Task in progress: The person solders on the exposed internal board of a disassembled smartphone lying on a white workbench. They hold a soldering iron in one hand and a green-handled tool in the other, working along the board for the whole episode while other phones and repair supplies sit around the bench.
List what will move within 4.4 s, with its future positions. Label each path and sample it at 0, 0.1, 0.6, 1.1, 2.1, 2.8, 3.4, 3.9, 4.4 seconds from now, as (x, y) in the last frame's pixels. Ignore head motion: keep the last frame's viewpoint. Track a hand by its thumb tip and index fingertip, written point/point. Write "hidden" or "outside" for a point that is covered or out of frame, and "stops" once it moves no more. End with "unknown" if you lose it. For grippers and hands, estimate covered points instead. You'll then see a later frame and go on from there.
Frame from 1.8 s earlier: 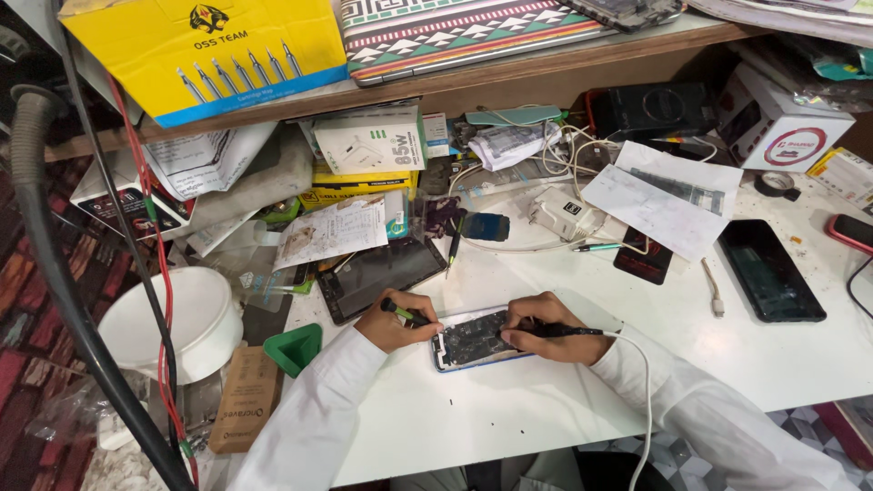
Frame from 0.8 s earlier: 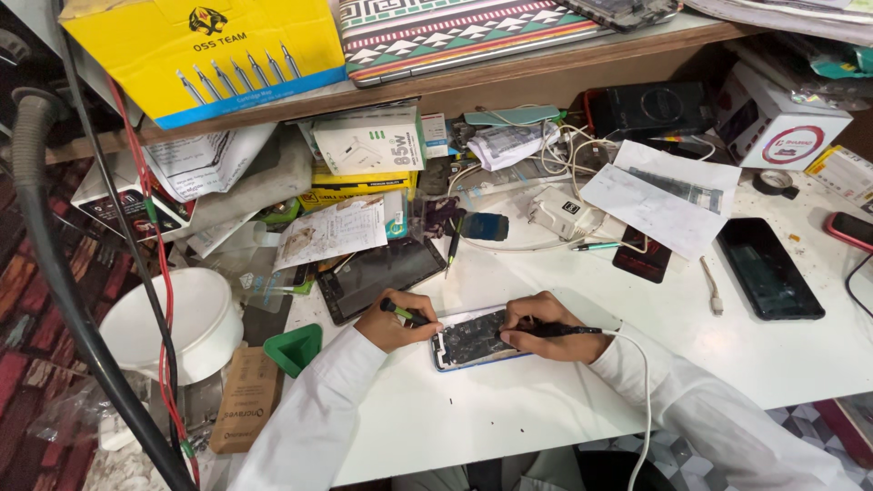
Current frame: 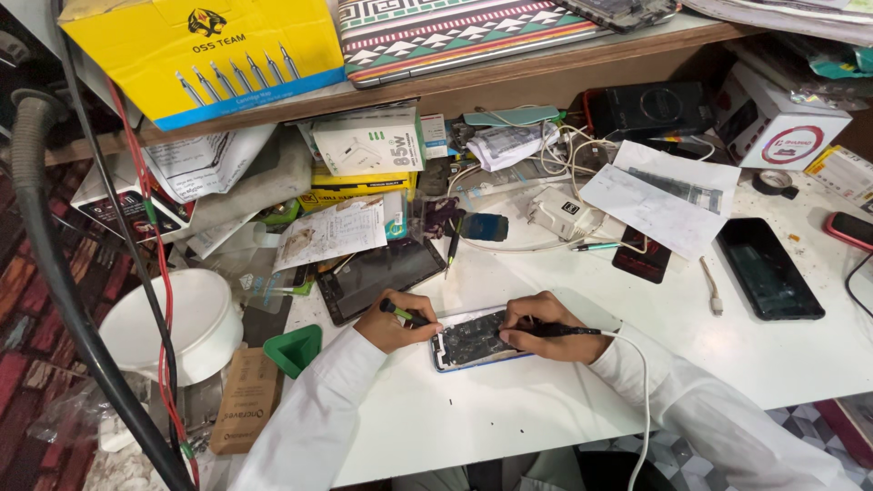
black soldering iron with white cord: (550, 329) (547, 330) (549, 329) (549, 330) (549, 328) (545, 331) (541, 317) stops
right hand: (504, 338)/(514, 336) (504, 337)/(512, 334) (505, 338)/(516, 335) (504, 336)/(514, 335) (505, 337)/(516, 335) (500, 346)/(505, 334) (504, 336)/(500, 321) (503, 335)/(503, 327) (504, 334)/(507, 327)

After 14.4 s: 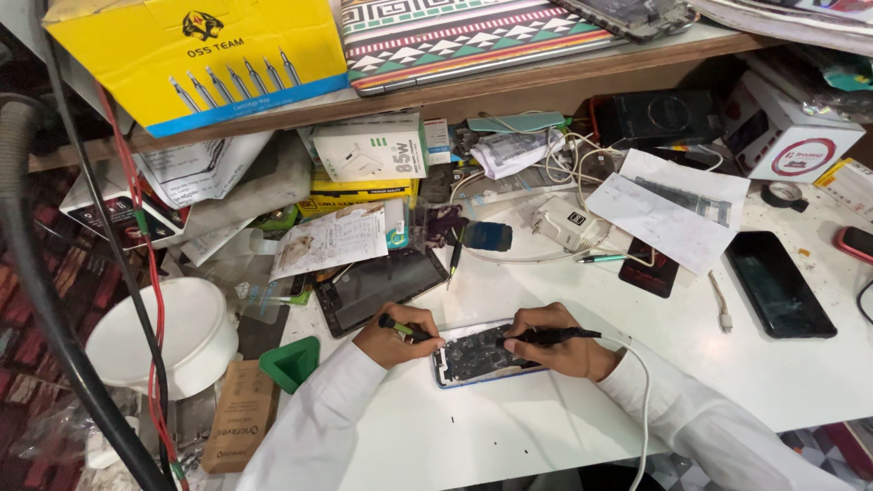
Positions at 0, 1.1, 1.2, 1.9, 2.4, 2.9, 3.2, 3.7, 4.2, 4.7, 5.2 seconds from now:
black soldering iron with white cord: (548, 336) (551, 335) (548, 337) (546, 336) (543, 335) (542, 333) (543, 333) (544, 320) (526, 239) (511, 196) (525, 242)
green and black screwdriver: (408, 330) (408, 332) (408, 331) (407, 330) (408, 328) (407, 328) (406, 328) (406, 324) (609, 442) outside outside
left hand: (439, 345)/(432, 342) (441, 348)/(433, 343) (441, 347)/(433, 342) (440, 346)/(434, 340) (440, 345)/(433, 339) (440, 345)/(431, 339) (439, 345)/(432, 339) (440, 341)/(430, 336) (598, 417)/(615, 400) outside (612, 463)/(635, 467)
right hand: (510, 346)/(521, 344) (512, 345)/(520, 343) (512, 348)/(517, 345) (510, 348)/(516, 345) (510, 347)/(513, 342) (507, 346)/(510, 339) (507, 344)/(513, 342) (511, 326)/(514, 325) (505, 227)/(513, 222) (493, 177)/(501, 169) (507, 231)/(516, 226)

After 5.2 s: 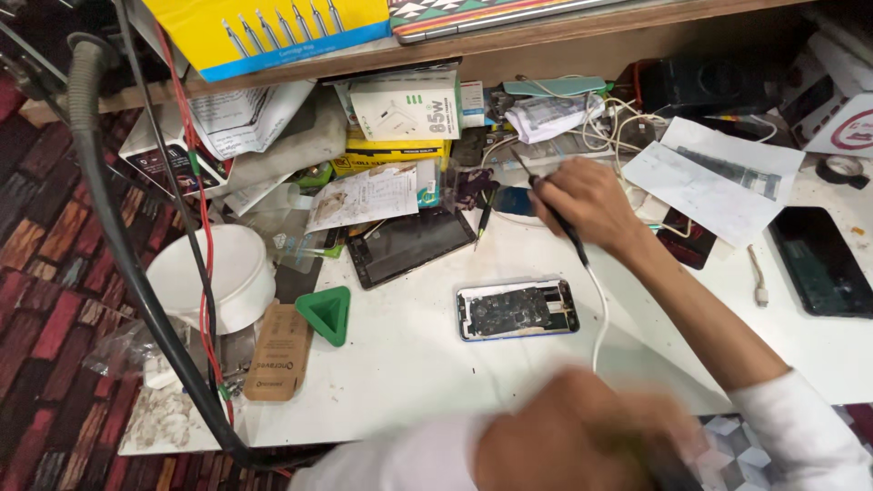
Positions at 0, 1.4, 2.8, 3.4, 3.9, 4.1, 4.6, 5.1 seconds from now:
black soldering iron with white cord: (555, 211) (576, 289) (571, 314) (572, 309) stops
green and black screwdriver: (664, 464) (453, 257) (438, 279) stops
left hand: (628, 426)/(651, 431) (462, 234)/(461, 266) (460, 286)/(459, 294) stops
right hand: (537, 200)/(547, 195) (527, 291)/(529, 298) (525, 319)/(530, 319) (524, 313)/(532, 315) (523, 303)/(534, 314) (524, 305)/(528, 311) (523, 308)/(531, 310) (525, 306)/(539, 313)

